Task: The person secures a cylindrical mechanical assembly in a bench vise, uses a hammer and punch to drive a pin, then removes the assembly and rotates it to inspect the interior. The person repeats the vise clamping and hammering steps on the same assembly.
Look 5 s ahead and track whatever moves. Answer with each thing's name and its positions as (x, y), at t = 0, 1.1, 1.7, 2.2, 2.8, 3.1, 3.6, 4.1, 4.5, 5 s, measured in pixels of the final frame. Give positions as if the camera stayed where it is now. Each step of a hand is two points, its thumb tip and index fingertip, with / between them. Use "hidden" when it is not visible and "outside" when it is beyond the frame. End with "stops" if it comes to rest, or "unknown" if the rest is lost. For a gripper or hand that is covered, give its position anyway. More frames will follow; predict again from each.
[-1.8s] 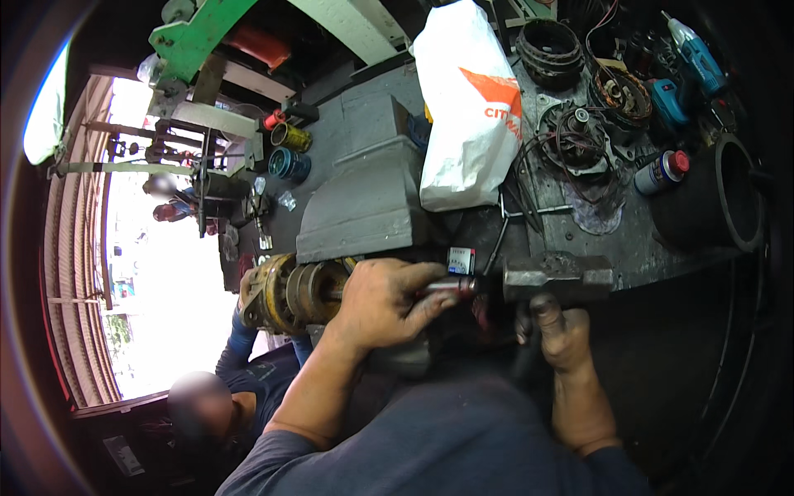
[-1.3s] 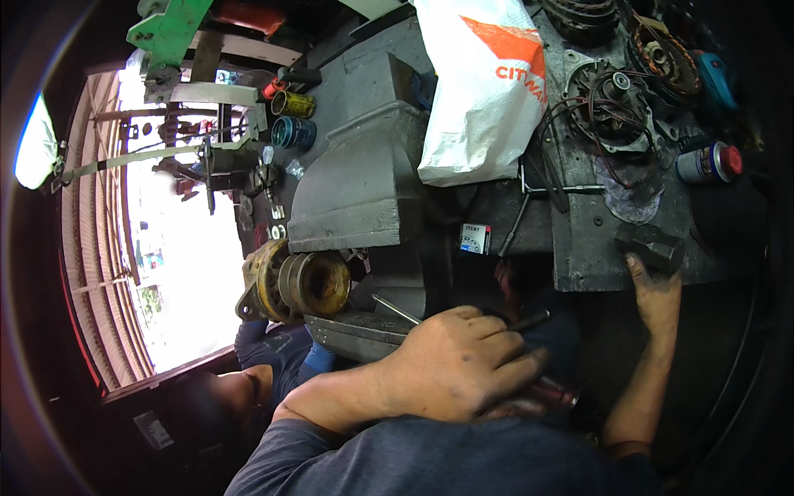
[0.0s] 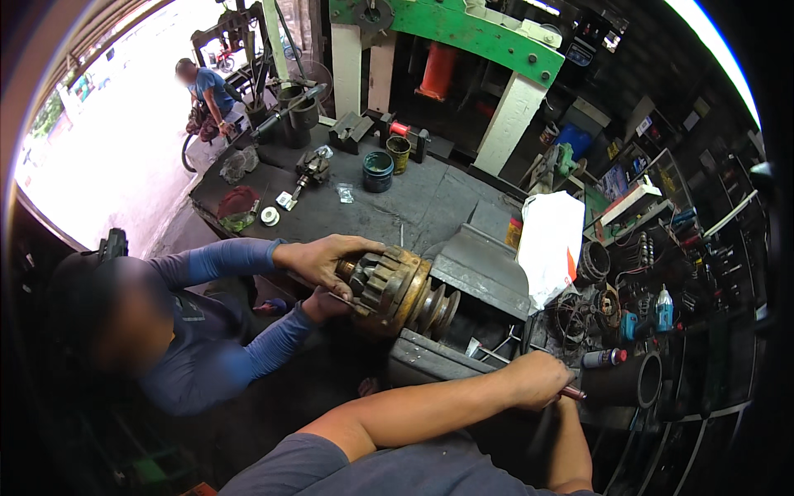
red-handled punch driver: (561, 388) (565, 357) (560, 358) hidden hidden hidden hidden hidden hidden hidden
yellow alternator assembly with pulley: (397, 293) (397, 293) (397, 293) (393, 290) (394, 281) (381, 281) (373, 275) (397, 290) stops
left hand: (553, 400)/(556, 382) (486, 444)/(500, 410) (305, 317)/(287, 288) (344, 294)/(372, 253) (339, 242)/(372, 245) (358, 243)/(388, 244) (363, 243)/(382, 244) (357, 246)/(381, 246) (347, 248)/(371, 251) (330, 242)/(363, 241)
right hand: (552, 378)/(557, 380) (555, 386)/(558, 387) (567, 371)/(582, 362) (542, 390)/(567, 379) (444, 343)/(476, 321) (355, 311)/(415, 267) (391, 263)/(397, 268) (448, 337)/(507, 319) (429, 337)/(478, 313) (433, 347)/(475, 322)

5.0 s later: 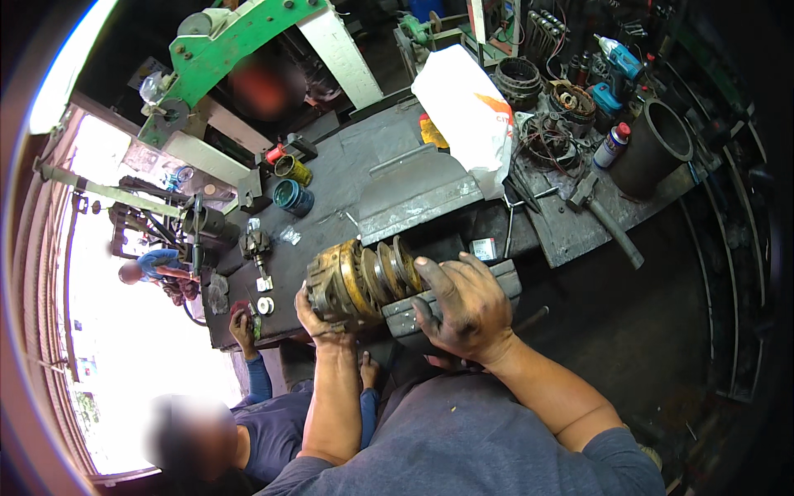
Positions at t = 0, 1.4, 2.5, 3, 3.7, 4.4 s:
yellow alternator assembly with pulley: (357, 281) (321, 316) (349, 292) (367, 279) (371, 274) (374, 268)
left hand: (298, 290)/(319, 264) (262, 314)/(278, 288) (311, 296)/(317, 271) (315, 279)/(336, 265) (323, 273)/(341, 258) (321, 269)/(343, 257)
right hand: (421, 301)/(422, 255) (488, 303)/(485, 271) (494, 297)/(496, 260) (519, 272)/(512, 252) (522, 267)/(521, 260) (521, 263)/(520, 257)

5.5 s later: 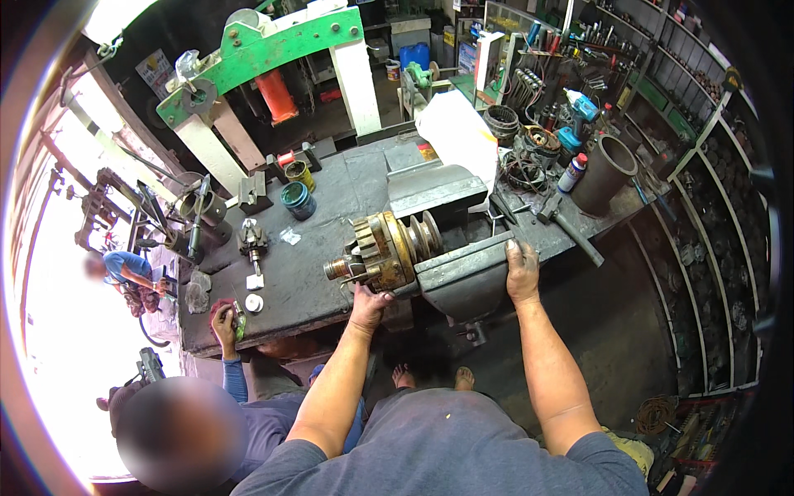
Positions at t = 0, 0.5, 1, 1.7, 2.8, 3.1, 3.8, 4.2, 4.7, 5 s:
yellow alternator assembly with pulley: (387, 250) (386, 251) (390, 252) (389, 249) (389, 249) (389, 249) (406, 260) (398, 252) (376, 251) (378, 253)
left hand: (387, 292)/(372, 258) (415, 289)/(397, 274) (412, 288)/(407, 271) (398, 277)/(364, 248) (361, 268)/(338, 239) (401, 315)/(384, 298) (434, 304)/(417, 264) (430, 290)/(412, 274) (382, 280)/(392, 302) (362, 275)/(367, 301)
right hand: (510, 241)/(504, 245) (511, 242)/(506, 248) (511, 242)/(508, 252) (512, 258)/(516, 247) (512, 249)/(514, 242) (546, 249)/(544, 248) (554, 258)/(551, 244) (551, 243)/(534, 242) (498, 247)/(498, 239) (488, 255)/(488, 246)

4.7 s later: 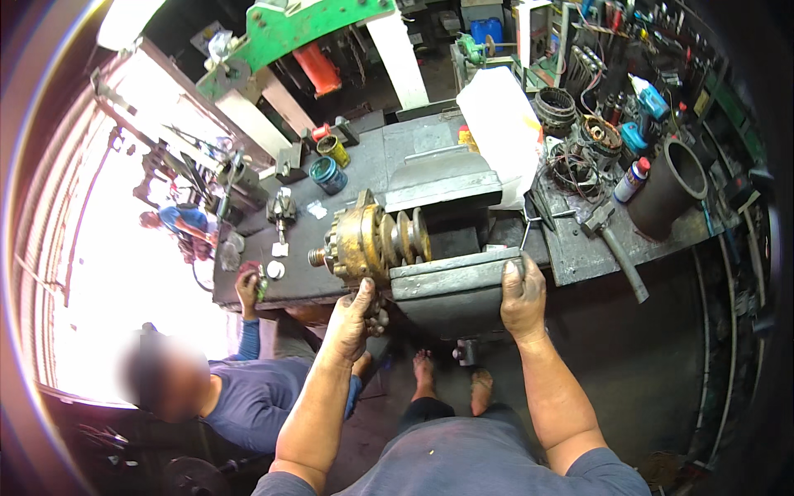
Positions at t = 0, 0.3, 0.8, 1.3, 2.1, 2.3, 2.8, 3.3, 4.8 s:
small metal nut: hidden hidden hidden hidden hidden hidden hidden (691, 227) (441, 231)
left hand: (365, 276)/(380, 299) (335, 270)/(346, 295) (439, 298)/(428, 293) (441, 306)/(432, 295) (445, 304)/(430, 299) (442, 296)/(428, 293) (436, 279)/(427, 275) (456, 239)/(451, 237) (429, 293)/(419, 291)
right hand: (507, 262)/(514, 250) (491, 269)/(499, 257) (487, 280)/(491, 265) (492, 288)/(488, 267) (494, 284)/(487, 271) (484, 284)/(489, 271) (523, 320)/(534, 274) (688, 224)/(688, 223) (440, 237)/(437, 226)

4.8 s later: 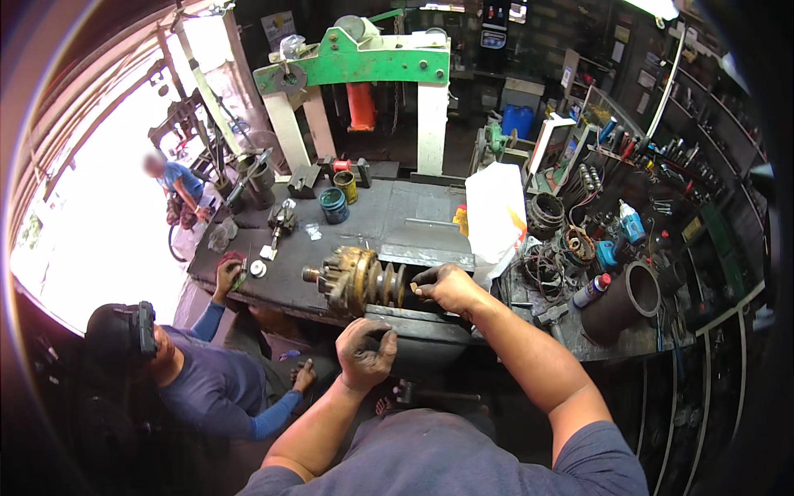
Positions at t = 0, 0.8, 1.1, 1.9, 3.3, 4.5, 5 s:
left hand: (393, 331)/(386, 328) (350, 337)/(345, 335) (396, 342)/(390, 338) (419, 342)/(415, 331) (403, 328)/(399, 323) stops
right hand: (414, 292)/(414, 283) (409, 293)/(407, 294) (402, 290)/(405, 297) (409, 286)/(412, 292) (391, 287)/(397, 295) (395, 274)/(398, 293) (394, 286)/(399, 301)

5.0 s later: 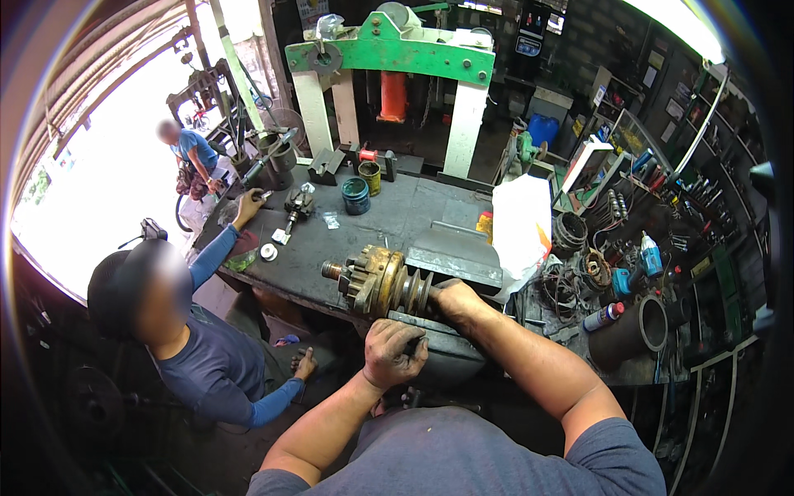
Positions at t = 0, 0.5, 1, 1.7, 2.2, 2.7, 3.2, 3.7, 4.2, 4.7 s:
left hand: (422, 339)/(421, 333) (422, 339)/(421, 333) (422, 339)/(421, 331) (423, 339)/(421, 332) (422, 339)/(421, 333) (422, 339)/(421, 333) (422, 340)/(421, 332) (418, 339)/(418, 332) (403, 338)/(399, 329) (405, 340)/(393, 328)
right hand: (415, 291)/(418, 306) (415, 290)/(418, 306) (418, 289)/(419, 303) (416, 292)/(420, 305) (419, 286)/(419, 302) (417, 293)/(420, 306) (419, 294)/(422, 306) (415, 289)/(417, 302) (450, 342)/(446, 332) (418, 317)/(416, 301)

